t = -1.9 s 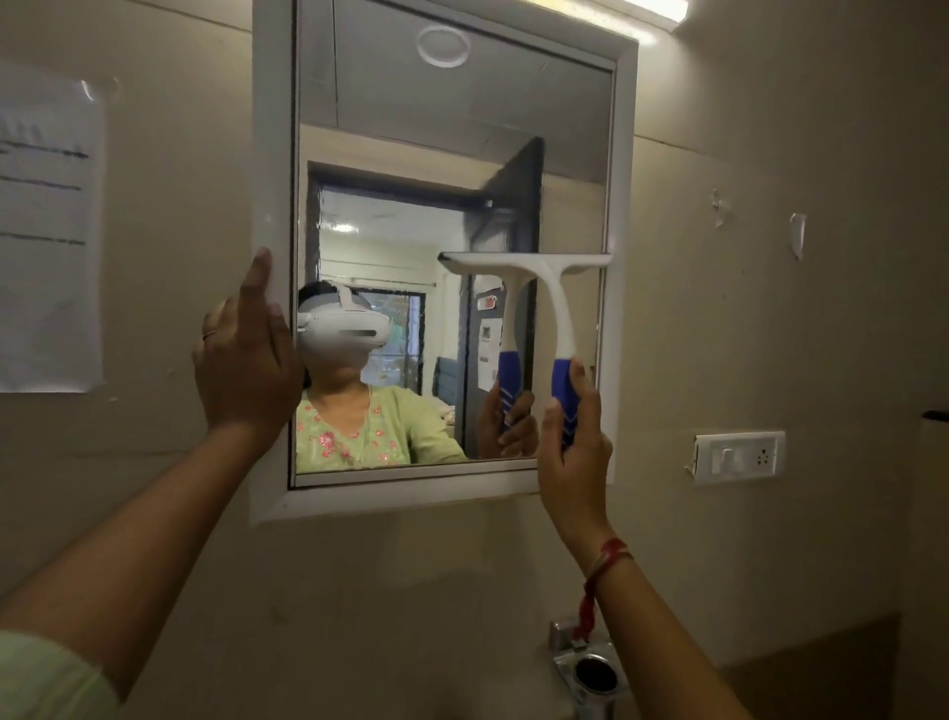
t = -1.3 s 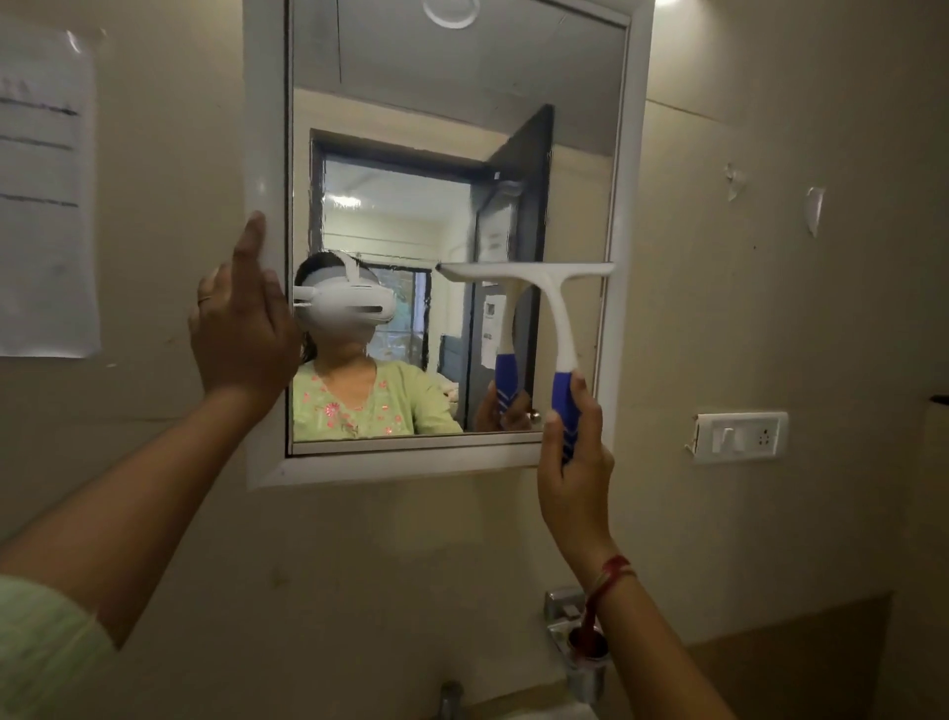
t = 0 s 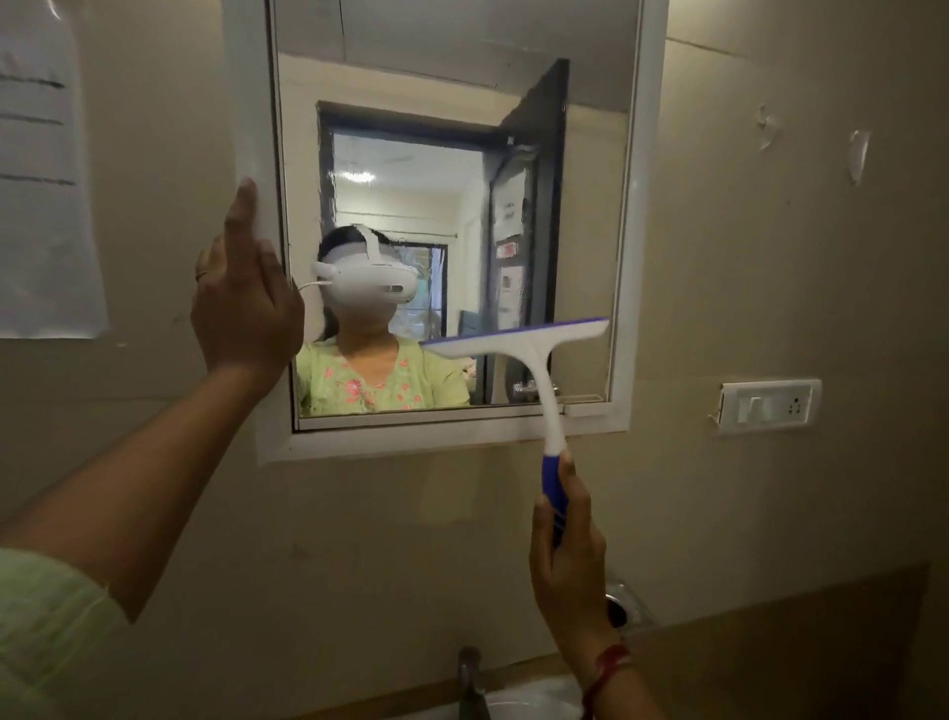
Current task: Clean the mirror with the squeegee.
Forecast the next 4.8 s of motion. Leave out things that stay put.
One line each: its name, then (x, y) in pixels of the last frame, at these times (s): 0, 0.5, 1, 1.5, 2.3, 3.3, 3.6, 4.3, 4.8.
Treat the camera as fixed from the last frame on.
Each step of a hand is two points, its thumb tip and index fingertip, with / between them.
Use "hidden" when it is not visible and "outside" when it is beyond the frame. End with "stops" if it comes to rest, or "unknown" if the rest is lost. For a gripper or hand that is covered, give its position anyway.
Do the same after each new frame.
white squeegee with blue handle: (553, 434) (564, 452) (555, 479) (559, 493) (566, 506) (467, 15) outside outside (395, 72)
right hand: (534, 504)/(561, 452) (545, 525)/(573, 472) (539, 546)/(562, 497) (532, 567)/(561, 515) (546, 581)/(578, 528) (454, 92)/(488, 34) (406, 32)/outside (383, 64)/outside (373, 151)/(415, 71)

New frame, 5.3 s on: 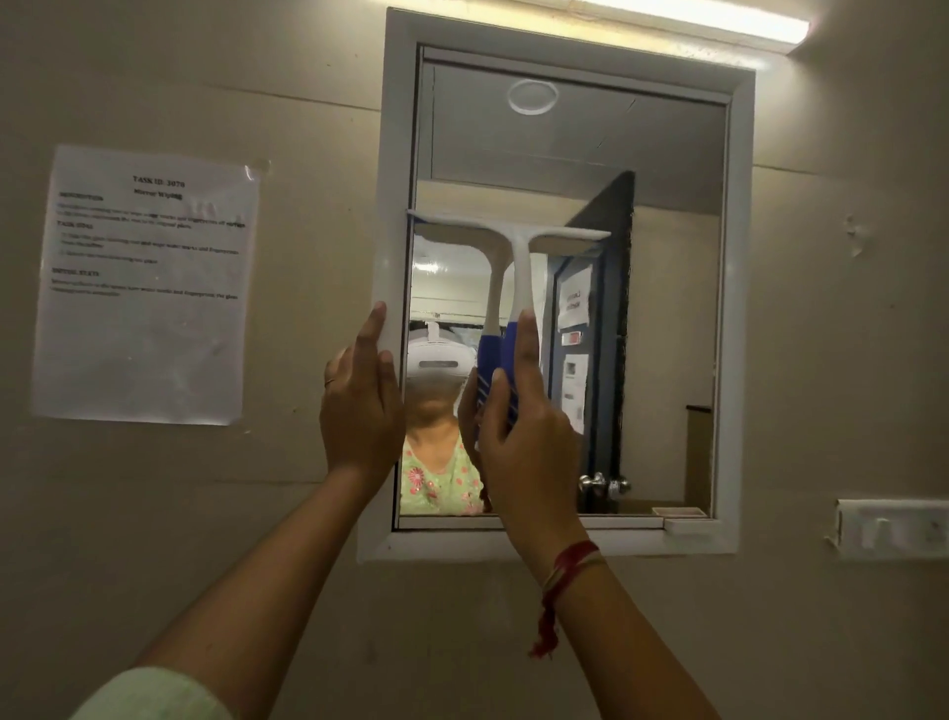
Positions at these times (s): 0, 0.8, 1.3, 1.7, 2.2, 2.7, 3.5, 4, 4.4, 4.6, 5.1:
white squeegee with blue handle: (522, 309) (518, 422) (517, 499) (517, 546) (516, 602) (518, 635) (654, 579) (661, 263) (635, 156) (628, 144) (636, 183)
right hand: (495, 375)/(535, 313) (483, 500)/(526, 433) (484, 584)/(522, 511) (483, 640)/(525, 557) (492, 690)/(518, 613) outside/(520, 648) (635, 687)/(667, 601) (645, 327)/(677, 275) (624, 210)/(657, 160) (615, 196)/(653, 143) (618, 234)/(663, 176)

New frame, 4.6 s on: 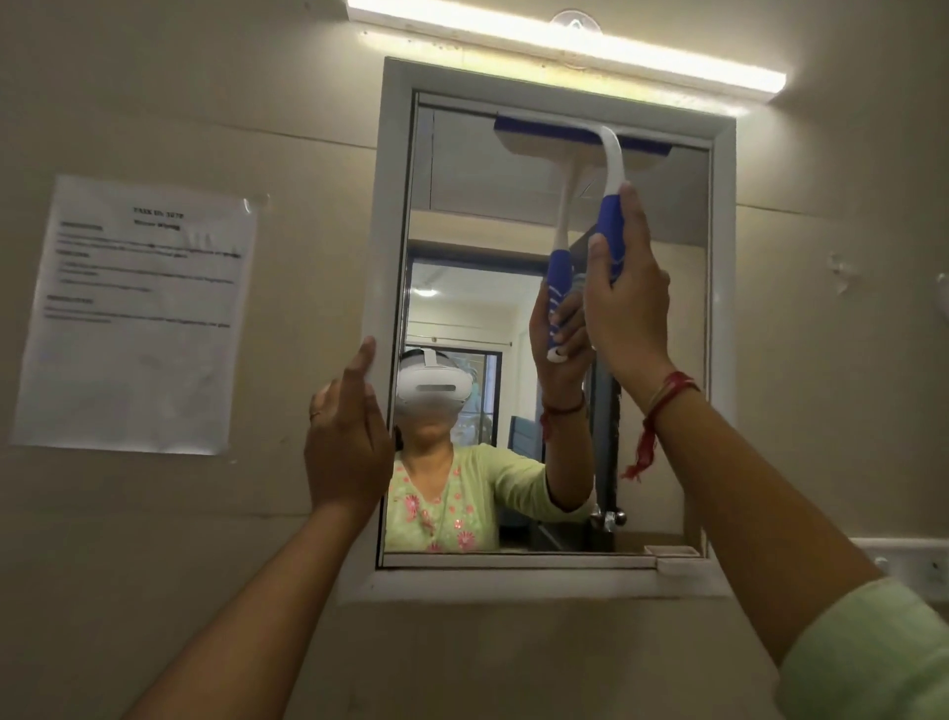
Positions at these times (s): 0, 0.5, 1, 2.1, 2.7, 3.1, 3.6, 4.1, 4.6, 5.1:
white squeegee with blue handle: (614, 187) (622, 223) (618, 308) (604, 539) (597, 612) (597, 682) (600, 703) (688, 601) (678, 276) (668, 191)
right hand: (602, 236)/(638, 186) (605, 272)/(648, 217) (594, 363)/(643, 308) (574, 616)/(617, 548) (570, 695)/(618, 623) outside/(611, 689) outside (665, 697)/(701, 617) (657, 338)/(708, 283) (648, 238)/(696, 186)

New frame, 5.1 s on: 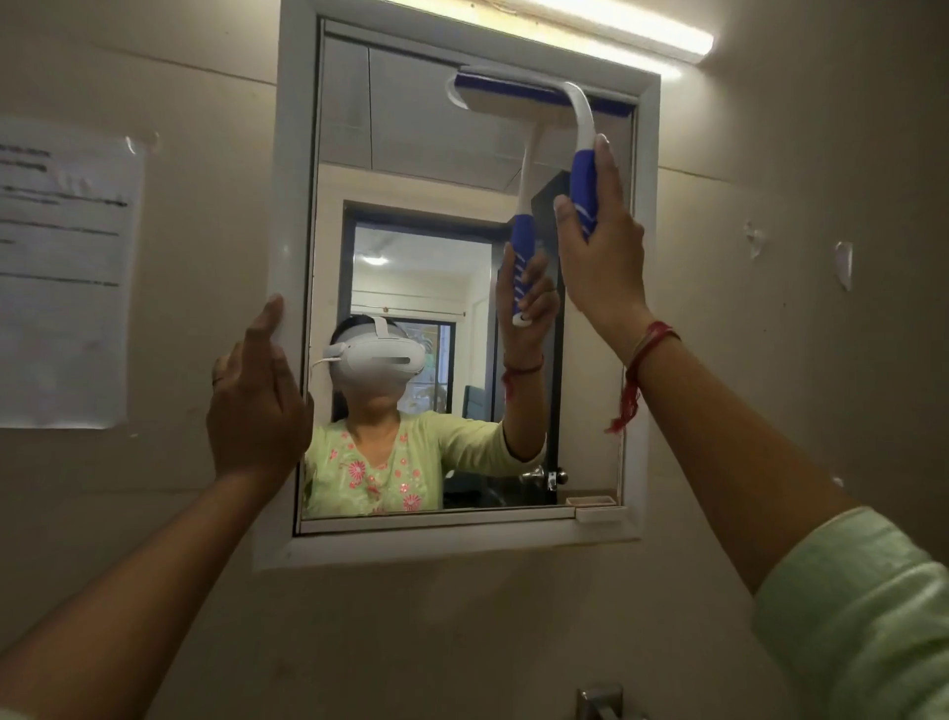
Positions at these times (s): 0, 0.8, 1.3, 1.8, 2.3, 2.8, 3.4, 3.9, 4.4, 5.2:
white squeegee with blue handle: (586, 144) (588, 207) (588, 283) (584, 343) (584, 412) (583, 477) (574, 567) (576, 600) (578, 628) (589, 648)
right hand: (567, 194)/(613, 141) (564, 257)/(615, 203) (564, 341)/(613, 281) (559, 400)/(610, 344) (560, 476)/(611, 419) (557, 555)/(608, 493) (539, 649)/(591, 580) (540, 681)/(590, 611) (541, 710)/(564, 642) outside/(601, 647)

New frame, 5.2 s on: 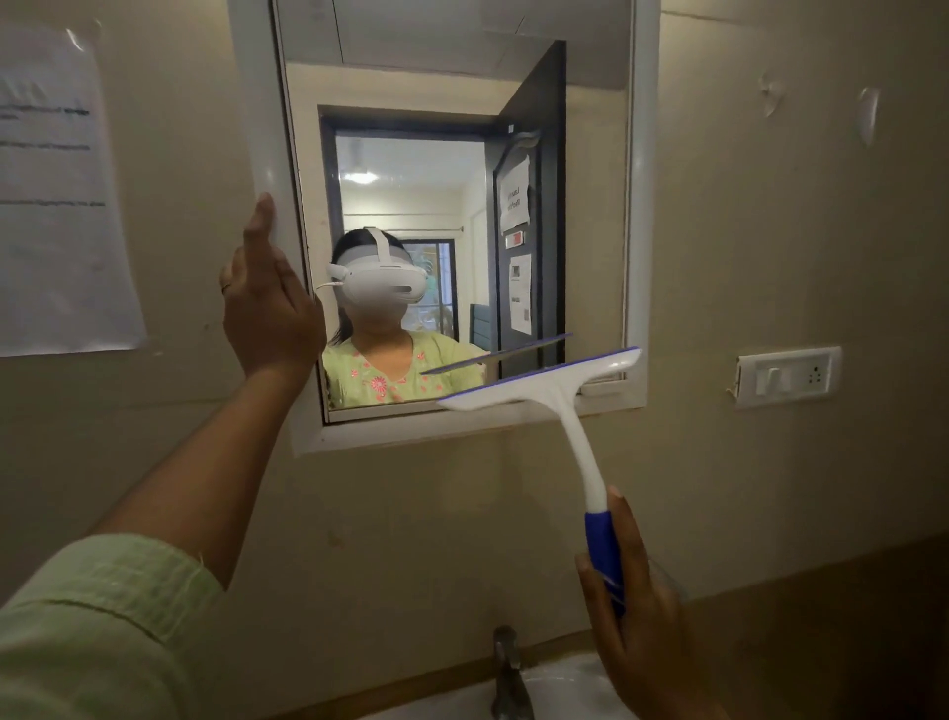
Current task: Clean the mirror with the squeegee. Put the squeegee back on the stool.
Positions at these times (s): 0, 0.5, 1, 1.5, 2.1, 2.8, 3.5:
white squeegee with blue handle: (595, 490) (619, 496) (650, 504) (690, 515) outside outside outside

